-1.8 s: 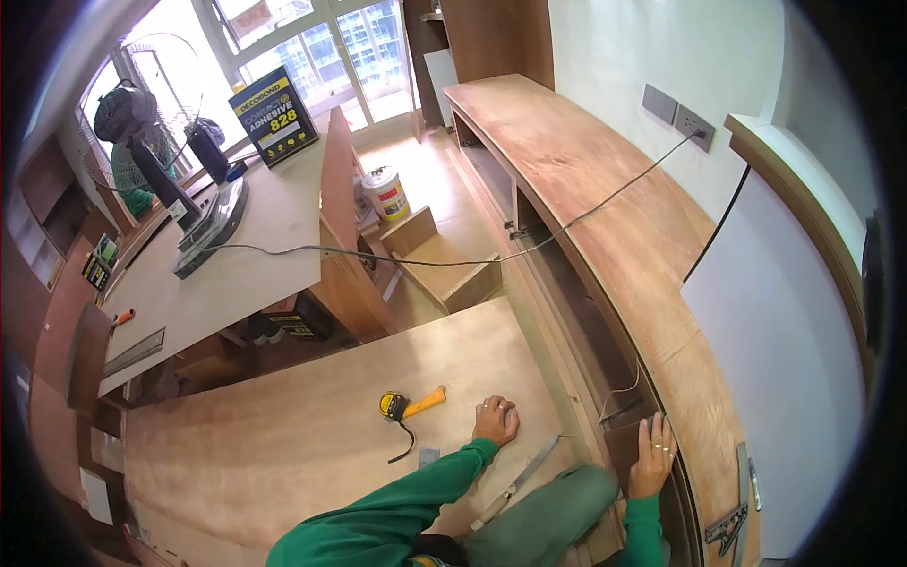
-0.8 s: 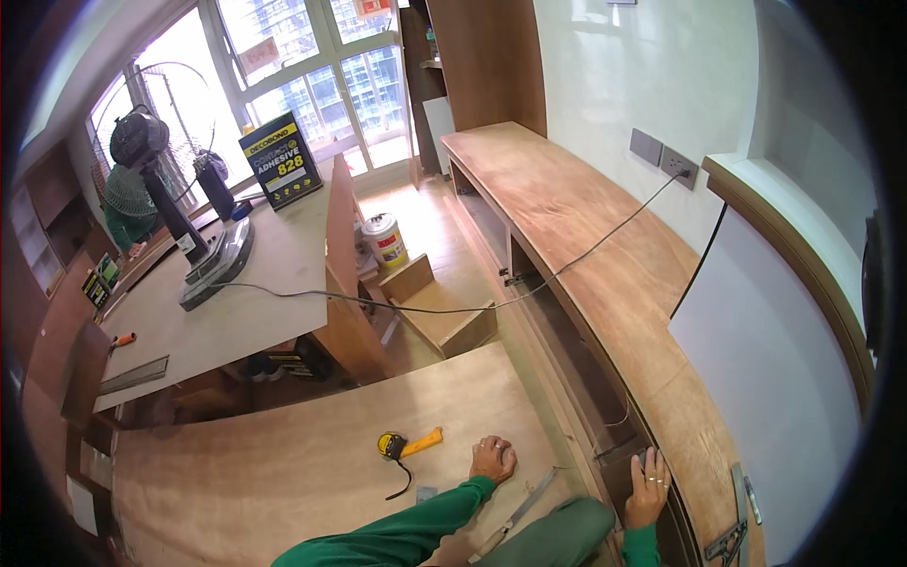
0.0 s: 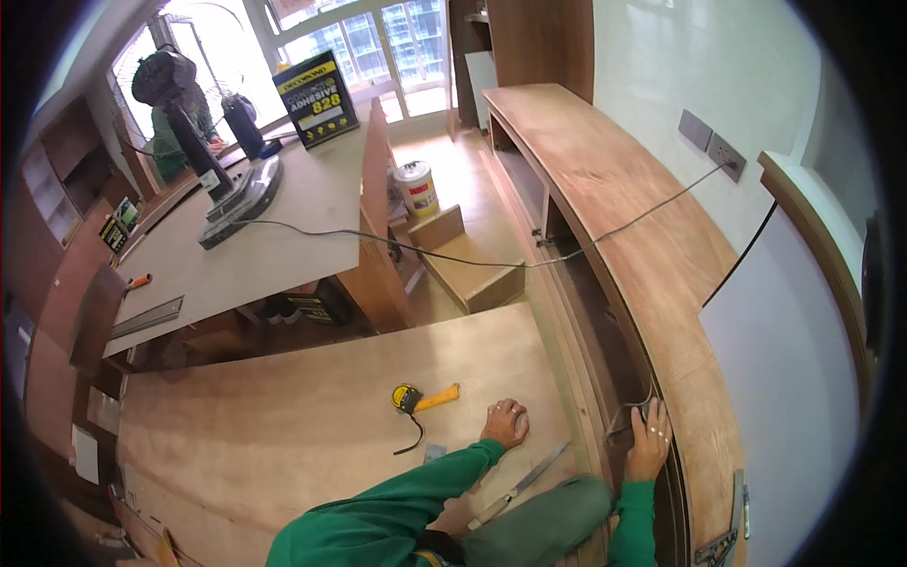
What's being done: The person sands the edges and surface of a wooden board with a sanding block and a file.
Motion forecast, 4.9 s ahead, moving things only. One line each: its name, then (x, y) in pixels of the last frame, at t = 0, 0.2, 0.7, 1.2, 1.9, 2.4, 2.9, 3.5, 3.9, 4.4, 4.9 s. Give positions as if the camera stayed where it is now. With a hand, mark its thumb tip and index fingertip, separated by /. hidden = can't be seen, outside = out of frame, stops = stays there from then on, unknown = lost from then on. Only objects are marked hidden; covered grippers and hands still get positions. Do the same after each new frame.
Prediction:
grey sanding block: (645, 411) (651, 433) (665, 487) (671, 528) outside outside outside outside outside outside outside
left hand: (525, 420)/(522, 411) (517, 403)/(514, 394) (518, 409)/(518, 402) (516, 403)/(513, 397) (576, 477)/(589, 473) (653, 536)/(687, 524) (673, 470)/(676, 460) (681, 477)/(677, 471) (666, 529)/(683, 518) outside outside
right hand: (648, 434)/(639, 413) (651, 450)/(644, 420) (651, 509)/(650, 496) (659, 549)/(658, 535) outside outside outside outside outside outside outside

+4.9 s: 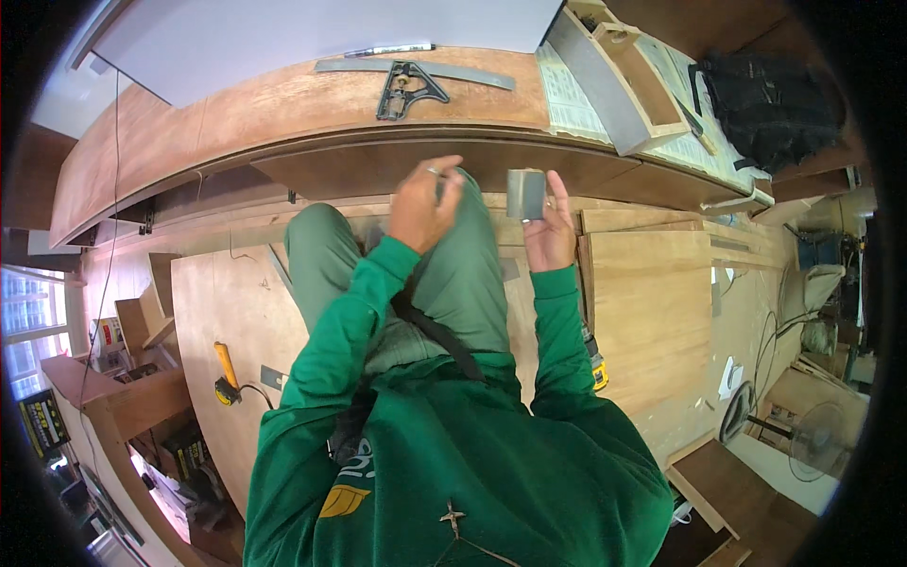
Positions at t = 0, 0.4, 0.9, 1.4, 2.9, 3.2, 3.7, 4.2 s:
grey sanding block: (526, 194) (507, 191) (502, 194) (514, 150) (536, 143) (516, 143) (514, 141) (514, 222)
left hand: (460, 186)/(456, 164) (496, 192)/(489, 186) (485, 192)/(483, 184) (388, 195)/(383, 172) (326, 218)/(321, 201) (323, 222)/(319, 205) (331, 219)/(327, 199) (343, 169)/(323, 133)
right hand: (544, 205)/(551, 175) (549, 207)/(568, 191) (507, 193)/(515, 172) (524, 165)/(512, 146) (525, 154)/(529, 132) (514, 155)/(515, 133) (512, 152)/(514, 133) (518, 229)/(523, 218)

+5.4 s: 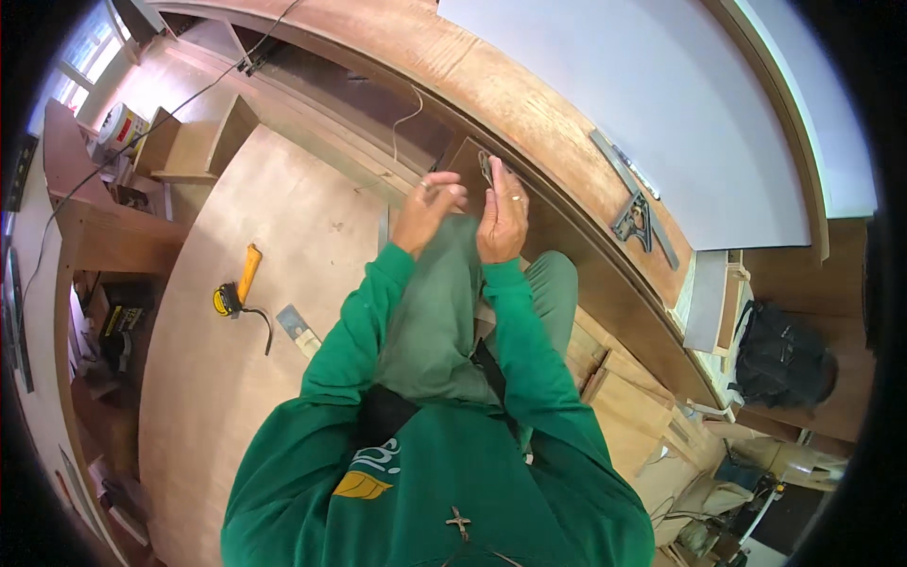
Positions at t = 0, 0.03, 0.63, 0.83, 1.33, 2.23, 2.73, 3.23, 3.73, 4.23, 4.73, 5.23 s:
grey sanding block: (488, 169) (486, 166) (489, 149) (495, 150) hidden hidden (516, 171) (557, 212) (592, 252) (621, 288) (640, 329) (592, 283)
left hand: (450, 188)/(452, 178) (444, 187)/(445, 177) (315, 229)/(314, 219) (321, 229)/(317, 219) (320, 229)/(317, 219) (325, 229)/(320, 219) (324, 232)/(318, 222) (320, 230)/(315, 222) (317, 229)/(312, 222) (317, 225)/(312, 216) (314, 225)/(310, 217) (305, 223)/(298, 211)
right hand: (488, 190)/(493, 162) (494, 188)/(495, 159) (510, 182)/(490, 168) (516, 187)/(495, 171) (464, 144)/(439, 125) (479, 154)/(451, 133) (537, 210)/(513, 190) (568, 241)/(551, 218) (597, 276)/(586, 251) (606, 299)/(626, 261) (629, 334)/(657, 305) (597, 284)/(597, 245)

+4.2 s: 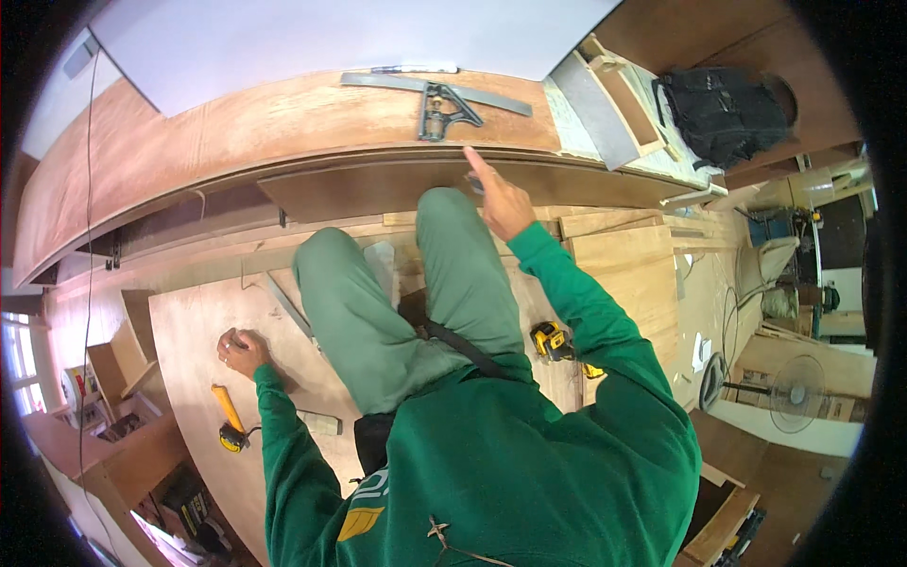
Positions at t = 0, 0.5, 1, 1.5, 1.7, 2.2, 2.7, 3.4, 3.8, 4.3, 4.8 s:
grey sanding block: (475, 183) (545, 193) (436, 205) (303, 317) (262, 388) (269, 365) (288, 353) (231, 430) (222, 425) stops
metal file with wooden handle: (291, 310) (291, 310) (291, 310) (291, 310) (291, 310) (291, 310) (289, 330) (232, 440) (191, 395) stops
flat steel blade with taped grip: (317, 422) (317, 422) (317, 422) (302, 427) (295, 429) (304, 465) (271, 502) (269, 496) (265, 498) (263, 497) (271, 497)
left hand: (240, 333)/(233, 330) (240, 335)/(232, 331) (234, 339)/(223, 335) (316, 417)/(296, 427) (321, 412)/(288, 423) (324, 462)/(316, 464) (287, 503)/(289, 501) (290, 488)/(287, 502) (287, 485)/(284, 500) (282, 480)/(281, 495) (289, 484)/(289, 497)
right hand: (490, 194)/(472, 150) (548, 201)/(548, 157) (466, 191)/(428, 163) (312, 249)/(285, 221) (256, 347)/(236, 329) (262, 337)/(260, 329) (292, 311)/(296, 282) (231, 407)/(223, 390) (202, 315)/(198, 298) (70, 227)/(71, 206) (202, 261)/(198, 247)

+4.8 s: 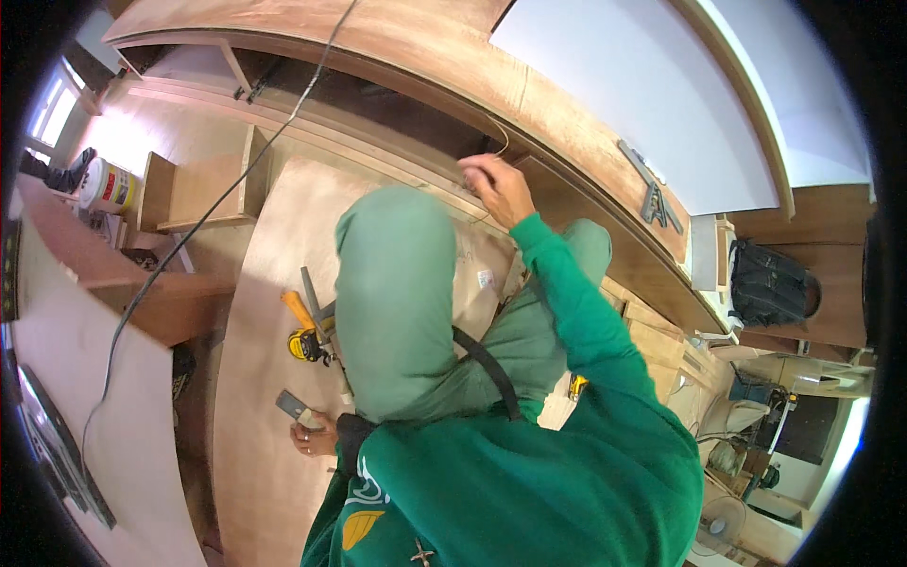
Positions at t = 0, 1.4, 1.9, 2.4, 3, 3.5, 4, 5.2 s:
flat steel blade with taped grip: (300, 411) (478, 166) (501, 164) (512, 159) (515, 153) (506, 150) (507, 153) (494, 152)
left hand: (314, 405)/(302, 417) (458, 149)/(464, 149) (522, 165)/(525, 160) (530, 155)/(531, 152) (488, 132)/(498, 135) (497, 133)/(490, 136) (495, 135)/(488, 140) (487, 135)/(479, 143)
right hand: (470, 173)/(468, 159) (484, 194)/(498, 153) (503, 189)/(515, 151) (517, 186)/(522, 146) (518, 175)/(525, 134) (504, 172)/(517, 135) (502, 175)/(516, 136) (491, 175)/(504, 134)

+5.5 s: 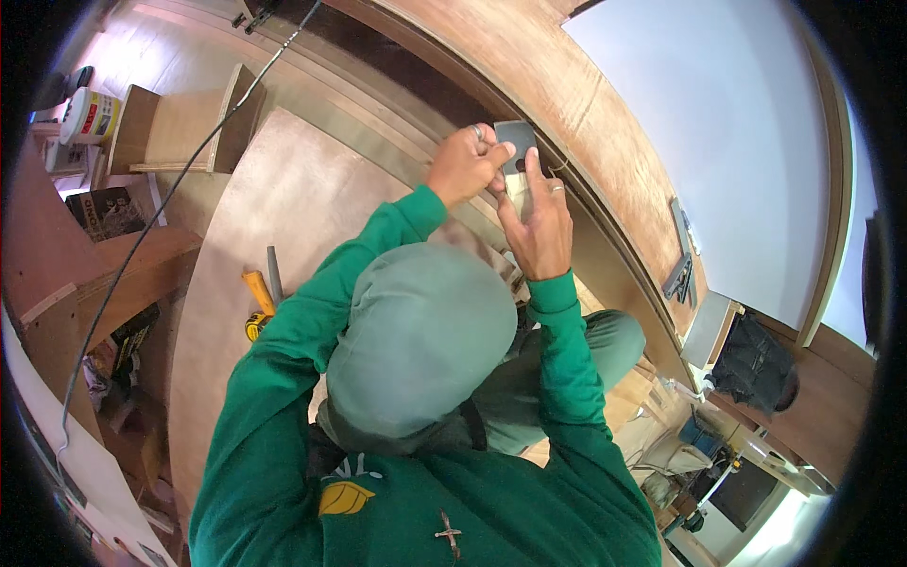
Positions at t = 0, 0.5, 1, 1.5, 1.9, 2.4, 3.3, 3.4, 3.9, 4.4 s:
flat steel blade with taped grip: (517, 167) (522, 166) (514, 161) (506, 156) (501, 151) (495, 142) (490, 128) (486, 127) (481, 121) (474, 113)
left hand: (511, 146)/(498, 152) (518, 144)/(505, 150) (509, 138)/(497, 147) (504, 130)/(489, 136) (499, 127)/(484, 135) (494, 117)/(478, 126) (490, 101)/(476, 111) (487, 103)/(472, 113) (482, 94)/(468, 105) (474, 84)/(458, 99)
right hand: (503, 200)/(535, 151) (508, 195)/(541, 147) (499, 195)/(531, 146) (495, 188)/(524, 138) (490, 180)/(518, 133) (486, 174)/(513, 123) (479, 156)/(508, 107) (476, 160)/(505, 109) (470, 150)/(499, 104) (462, 143)/(490, 93)

